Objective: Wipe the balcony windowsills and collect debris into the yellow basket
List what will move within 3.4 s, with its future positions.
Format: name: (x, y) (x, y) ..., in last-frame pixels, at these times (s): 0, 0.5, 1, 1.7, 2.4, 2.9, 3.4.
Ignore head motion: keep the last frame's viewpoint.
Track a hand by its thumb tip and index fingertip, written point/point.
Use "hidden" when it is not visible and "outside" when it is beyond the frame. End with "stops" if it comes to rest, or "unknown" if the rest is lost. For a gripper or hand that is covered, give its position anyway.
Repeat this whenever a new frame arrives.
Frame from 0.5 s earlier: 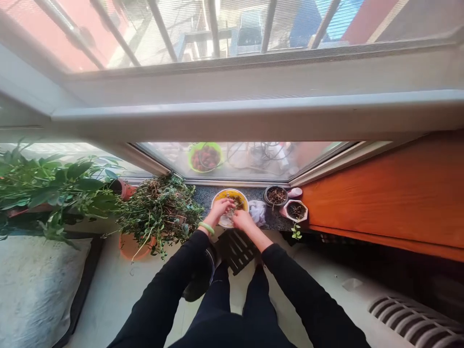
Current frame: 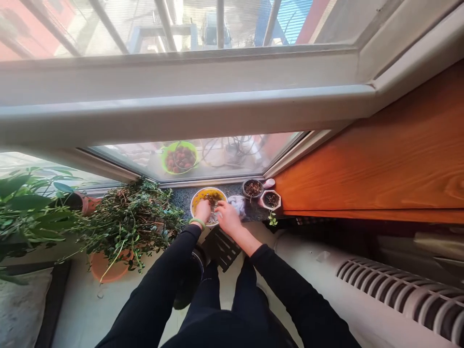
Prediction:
yellow basket with white rim: (209, 206) (209, 206) (209, 206) (210, 207) (213, 210) (212, 237) (213, 255)
white wiping cloth: (237, 205) (237, 205) (237, 205) (235, 206) (233, 196) (215, 196) (181, 205)
left hand: (209, 206)/(211, 206) (206, 200)/(208, 202) (240, 220)/(240, 205) (198, 215)/(190, 204) (197, 219)/(197, 209) (192, 248)/(191, 233) (188, 264)/(191, 246)
right hand: (218, 214)/(214, 214) (232, 215)/(228, 210) (243, 208)/(230, 205) (231, 210)/(239, 208) (236, 203)/(235, 195) (221, 201)/(219, 194) (187, 207)/(181, 210)

